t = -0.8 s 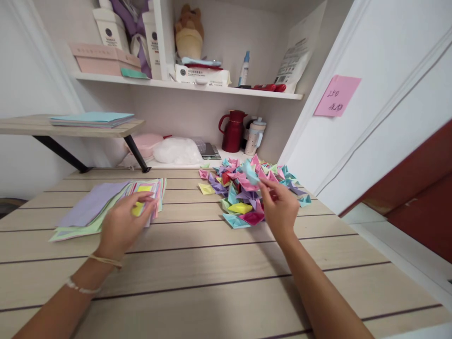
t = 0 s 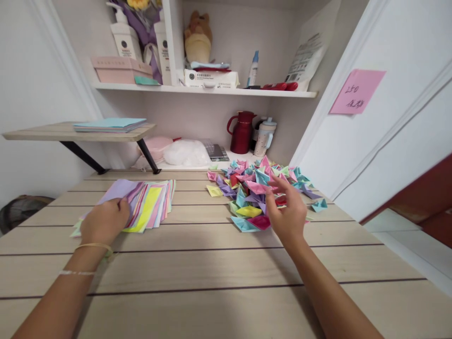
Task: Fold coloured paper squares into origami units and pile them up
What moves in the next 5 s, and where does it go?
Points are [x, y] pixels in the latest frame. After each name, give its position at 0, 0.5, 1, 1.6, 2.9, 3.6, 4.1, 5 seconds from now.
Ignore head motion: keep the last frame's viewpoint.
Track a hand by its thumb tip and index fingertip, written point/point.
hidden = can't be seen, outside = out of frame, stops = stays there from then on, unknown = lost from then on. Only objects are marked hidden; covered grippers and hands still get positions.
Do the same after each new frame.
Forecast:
purple origami paper: [117, 193] [189, 208] [204, 213] [201, 203] [197, 217] [216, 211] [204, 230] [201, 218]
left hand: [128, 200]/[123, 207] [182, 214]/[183, 209] [186, 218]/[177, 233] [182, 211]/[172, 207] [197, 229]/[199, 229] [199, 233]/[199, 230] [201, 233]/[203, 220] [200, 229]/[202, 219]
right hand: [270, 193]/[273, 177] [215, 231]/[215, 214] [226, 213]/[232, 228] [225, 214]/[234, 212] [216, 228]/[214, 225] [217, 226]/[221, 227] [212, 232]/[212, 234] [218, 224]/[220, 226]

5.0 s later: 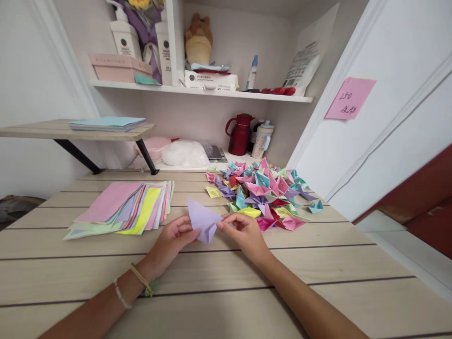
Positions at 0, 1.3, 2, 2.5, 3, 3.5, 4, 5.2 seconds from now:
purple origami paper: [203, 220] [211, 227] [210, 236] [214, 243] [200, 249] [209, 232] [207, 232] [203, 237]
left hand: [201, 231]/[203, 221] [199, 231]/[198, 240] [201, 234]/[202, 239] [201, 234]/[200, 245] [198, 228]/[193, 225] [201, 234]/[202, 228] [197, 227]/[197, 220] [201, 239]/[205, 236]
right hand: [220, 226]/[221, 228] [219, 224]/[219, 229] [217, 236]/[214, 223] [216, 242]/[207, 233] [214, 250]/[208, 242] [220, 226]/[218, 225] [219, 226]/[219, 228] [210, 240]/[207, 239]

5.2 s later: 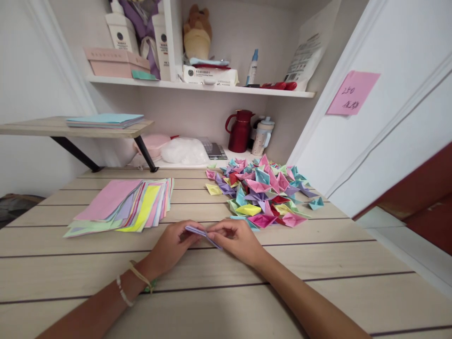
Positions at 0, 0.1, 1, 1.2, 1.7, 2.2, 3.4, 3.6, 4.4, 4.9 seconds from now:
left hand: [201, 236]/[205, 233] [202, 236]/[206, 231] [206, 235]/[204, 227] [201, 232]/[204, 223] [199, 233]/[201, 229] [199, 230]/[201, 220] [203, 238]/[203, 243] [201, 239]/[204, 241] [204, 239]/[202, 228] [204, 233]/[207, 231]
right hand: [209, 237]/[207, 236] [209, 236]/[205, 234] [212, 235]/[206, 224] [217, 226]/[210, 218] [214, 228]/[214, 229] [208, 239]/[208, 227] [210, 237]/[209, 224] [211, 236]/[209, 232] [215, 234]/[206, 229] [220, 231]/[208, 227]

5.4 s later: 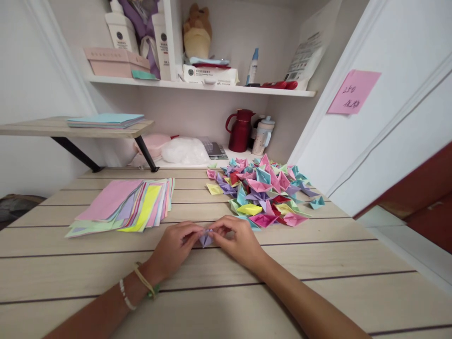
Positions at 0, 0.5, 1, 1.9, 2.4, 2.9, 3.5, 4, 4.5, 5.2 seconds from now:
purple origami paper: [206, 237] [204, 241] [206, 235] [267, 169] hidden hidden hidden hidden hidden hidden
pink origami paper: [109, 199] [109, 199] [109, 199] [109, 199] [123, 189] [132, 188] [203, 220] [205, 223] [206, 230] [198, 217]
left hand: [203, 234]/[210, 236] [202, 233]/[205, 236] [207, 239]/[207, 228] [156, 199]/[150, 182] [131, 201]/[128, 205] [140, 201]/[125, 205] [191, 223]/[192, 217] [184, 216]/[185, 212] [190, 218]/[185, 216] [188, 212]/[176, 195]
right hand: [212, 235]/[208, 233] [213, 244]/[211, 245] [210, 237]/[210, 237] [283, 186]/[279, 179] [301, 183]/[309, 173] [249, 204]/[246, 192] [219, 227]/[212, 224] [229, 215]/[229, 221] [225, 225]/[219, 213] [221, 235]/[210, 218]

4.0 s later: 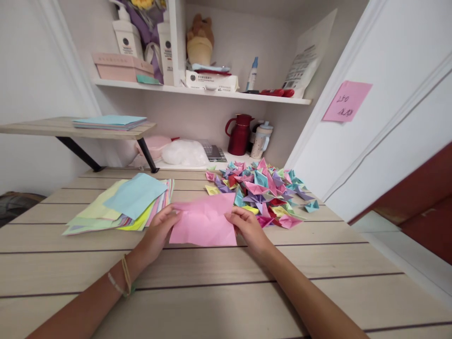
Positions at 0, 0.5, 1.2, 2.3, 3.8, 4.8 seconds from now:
pink origami paper: [203, 221] [204, 228] [197, 216] [206, 226] [210, 210] [197, 218]
left hand: [183, 215]/[184, 212] [189, 217]/[184, 216] [187, 212]/[176, 196] [198, 226]/[198, 235] [198, 227]/[197, 211] [188, 216]/[182, 211]
right hand: [226, 215]/[227, 222] [222, 226]/[217, 214] [218, 235]/[208, 218] [219, 219]/[216, 224] [219, 221]/[232, 193] [208, 252]/[198, 223]

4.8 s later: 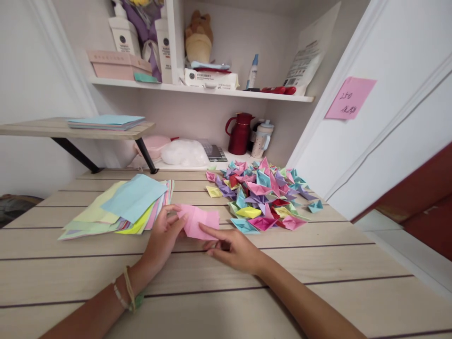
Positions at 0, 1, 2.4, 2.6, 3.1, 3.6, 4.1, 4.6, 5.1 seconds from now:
pink origami paper: [198, 221] [206, 221] [213, 234] [213, 236] [210, 231] [214, 239] [212, 241] [206, 224] [205, 226]
left hand: [189, 218]/[183, 213] [198, 232]/[199, 228] [202, 234]/[198, 234] [201, 233]/[198, 233] [199, 231]/[197, 229] [202, 228]/[198, 230] [204, 232]/[201, 232] [199, 225]/[197, 221] [198, 224]/[198, 227]
right hand: [210, 256]/[199, 226] [219, 224]/[214, 211] [219, 228]/[218, 234] [220, 226]/[218, 233] [218, 225]/[213, 228] [219, 237]/[216, 241] [214, 240]/[208, 238] [218, 223]/[218, 204] [213, 235]/[218, 207]

